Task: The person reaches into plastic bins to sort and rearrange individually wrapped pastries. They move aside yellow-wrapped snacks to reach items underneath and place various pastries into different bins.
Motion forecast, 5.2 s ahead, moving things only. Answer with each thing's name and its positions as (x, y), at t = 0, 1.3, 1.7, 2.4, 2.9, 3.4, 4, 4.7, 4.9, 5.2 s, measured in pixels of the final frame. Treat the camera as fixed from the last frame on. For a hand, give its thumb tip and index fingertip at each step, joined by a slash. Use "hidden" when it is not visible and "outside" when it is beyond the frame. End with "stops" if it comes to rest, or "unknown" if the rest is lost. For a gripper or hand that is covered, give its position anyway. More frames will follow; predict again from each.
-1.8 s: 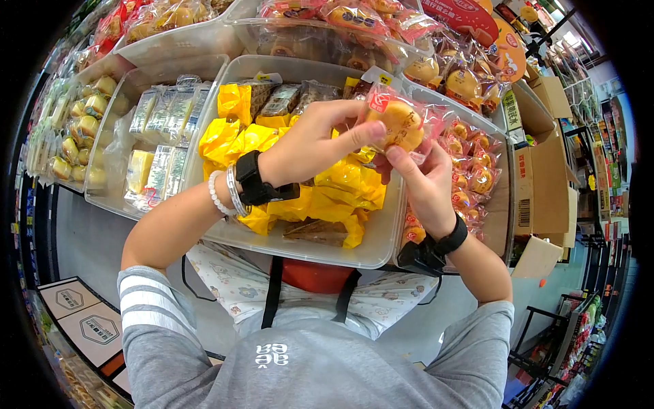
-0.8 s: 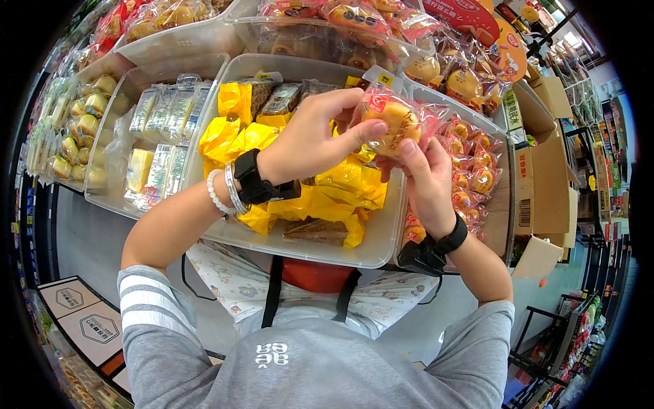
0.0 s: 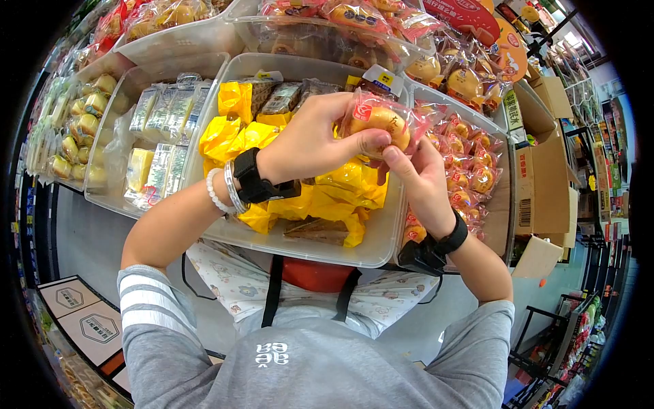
golden pastry in pink and clear wrapper: (382, 126) (379, 132) (402, 120) (407, 125) (394, 132) (401, 137) (395, 125) (394, 128) (393, 128) (401, 131)
left hand: (386, 139)/(385, 117) (376, 129)/(396, 100) (389, 134)/(388, 117) (390, 142)/(391, 121) (383, 139)/(372, 128) (391, 166)/(389, 133) (385, 156)/(387, 130) (381, 135)/(378, 119) (380, 135)/(376, 120) (387, 136)/(383, 120)
right hand: (390, 146)/(383, 123) (406, 131)/(411, 103) (405, 139)/(443, 90) (402, 141)/(399, 116) (393, 148)/(389, 118) (401, 142)/(398, 126) (390, 145)/(390, 122) (381, 145)/(377, 122) (378, 148)/(374, 128) (386, 143)/(378, 122)

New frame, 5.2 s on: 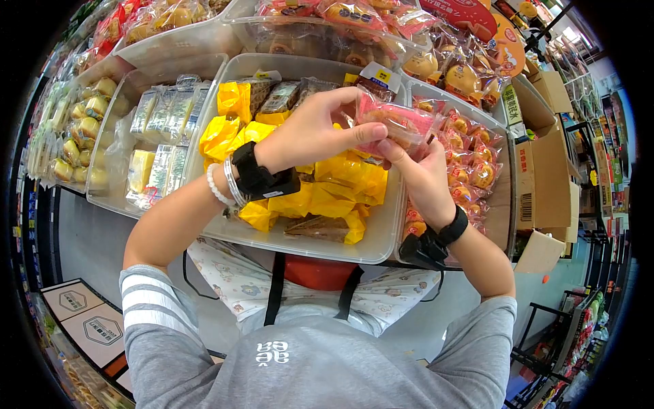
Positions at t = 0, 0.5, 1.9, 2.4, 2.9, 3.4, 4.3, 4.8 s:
golden pastry in pink and clear wrapper: (398, 126) (380, 121) (395, 128) (395, 133) (371, 106) (387, 111) (384, 119) (385, 123)
left hand: (383, 131)/(380, 116) (376, 126)/(372, 113) (378, 140)/(372, 128) (366, 90)/(373, 133) (365, 100)/(364, 71) (380, 131)/(381, 110) (379, 119)/(377, 115) (387, 136)/(383, 121)
right hand: (383, 139)/(375, 118) (369, 153)/(368, 130) (402, 122)/(396, 111) (386, 142)/(400, 116) (392, 125)/(389, 102) (400, 123)/(392, 108) stops

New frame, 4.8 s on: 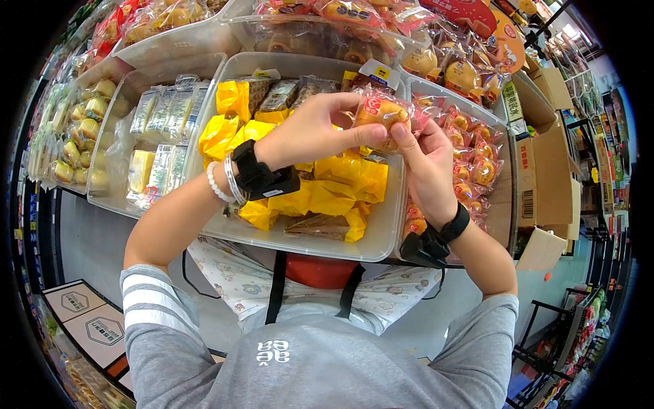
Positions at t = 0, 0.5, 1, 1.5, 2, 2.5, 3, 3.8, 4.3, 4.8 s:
left hand: (386, 133)/(382, 118) (380, 132)/(380, 115) (379, 133)/(380, 114) (382, 135)/(385, 111) (363, 93)/(370, 129) (356, 89)/(370, 129) (368, 101)/(375, 132) (383, 127)/(384, 130) stops
right hand: (401, 123)/(393, 108) (393, 123)/(385, 108) (394, 124)/(388, 110) (394, 127)/(390, 111) (410, 113)/(388, 111) (418, 112)/(389, 112) stops

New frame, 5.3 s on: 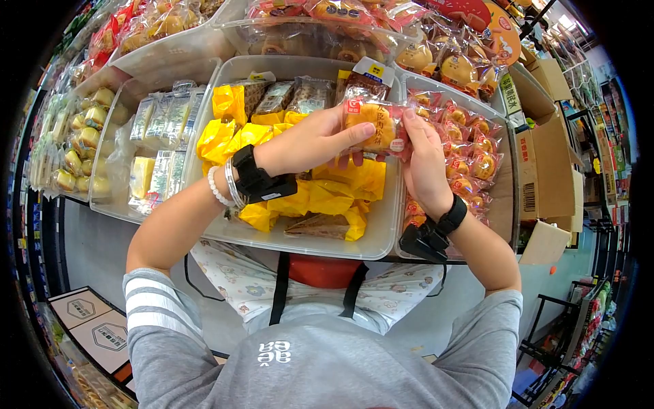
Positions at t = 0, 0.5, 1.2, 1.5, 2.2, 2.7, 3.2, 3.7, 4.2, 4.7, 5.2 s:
golden pastry in pink and clear wrapper: (373, 126) (372, 124) (369, 120) (370, 121) (368, 124) (380, 125) (551, 200) (492, 180) stops
left hand: (376, 126)/(377, 128) (374, 125)/(376, 123) (373, 124)/(374, 113) (368, 107)/(372, 110) (359, 98)/(365, 117) (371, 105)/(372, 99) (545, 183)/(539, 169) (483, 166)/(478, 160) (508, 133)/(503, 109) (262, 20)/outside (263, 13)/(266, 2)
right hand: (411, 107)/(381, 108) (410, 107)/(381, 108) (386, 117)/(376, 110) (384, 116)/(376, 113) (383, 117)/(376, 120) (388, 124)/(395, 108) (556, 200)/(560, 186) (500, 179)/(498, 163) (506, 187)/(510, 174) (368, 11)/outside (327, 23)/outside

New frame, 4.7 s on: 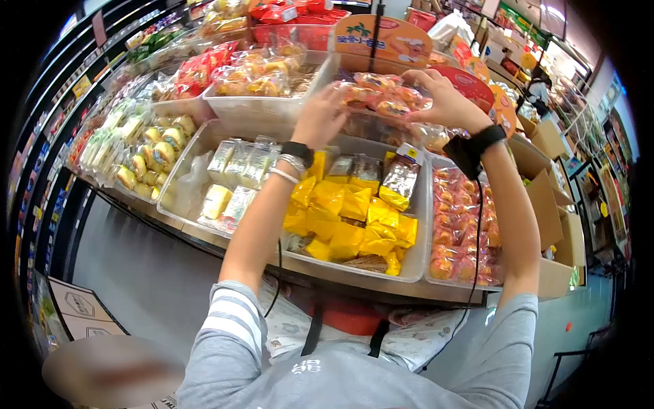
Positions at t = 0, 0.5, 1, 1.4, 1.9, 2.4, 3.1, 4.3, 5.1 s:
golden pastry in pink and clear wrapper: hidden (357, 95) (352, 88) (433, 136) (523, 232) (557, 230) (518, 240) (499, 202) (499, 202)
left hand: (347, 109)/(350, 83) (347, 104)/(349, 96) (330, 77)/(333, 80) (404, 141)/(411, 120) (459, 213)/(479, 187) (534, 232)/(532, 208) (493, 235)/(492, 231) (364, 115)/(365, 101) (389, 117)/(392, 90)
right hand: (412, 114)/(408, 73) (384, 116)/(386, 87) (368, 107)/(371, 84) (405, 163)/(405, 141) (490, 201)/(489, 188) (540, 226)/(540, 213) (509, 238)/(507, 228) (506, 192)/(509, 184) (397, 106)/(391, 85)

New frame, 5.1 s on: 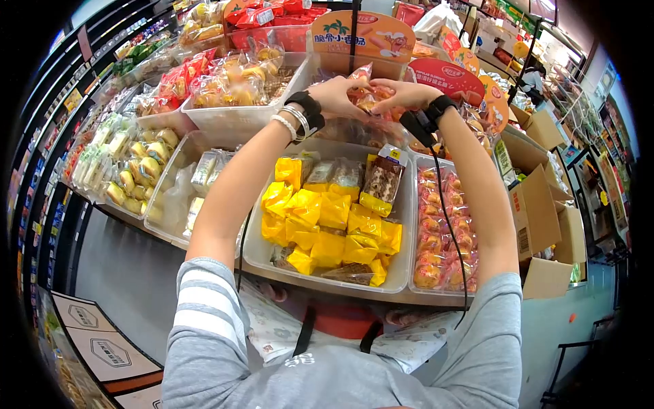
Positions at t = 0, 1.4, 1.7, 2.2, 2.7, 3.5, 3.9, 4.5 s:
bunch of pink-wrapped pastries: (366, 97) (347, 203) stops
small bunch of pink-wrapped pastries: hidden (374, 100) (374, 101) (356, 107) (352, 174) (352, 174) (352, 174) hidden
bunch of pink-wrapped pastries: hidden hidden (354, 91) (354, 91) (354, 91) (350, 92) (355, 73) (353, 187)
left hand: (366, 119)/(370, 89) (373, 100)/(362, 84) (377, 110)/(374, 98) (351, 114)/(352, 87) (335, 110)/(337, 81) (339, 98)/(351, 74) (337, 83)/(351, 47) (309, 183)/(318, 132)
right hand: (375, 106)/(370, 83) (387, 107)/(377, 89) (380, 111)/(371, 89) (378, 120)/(365, 86) (379, 114)/(372, 92) (369, 101)/(354, 77) (381, 104)/(366, 59) (396, 210)/(390, 150)

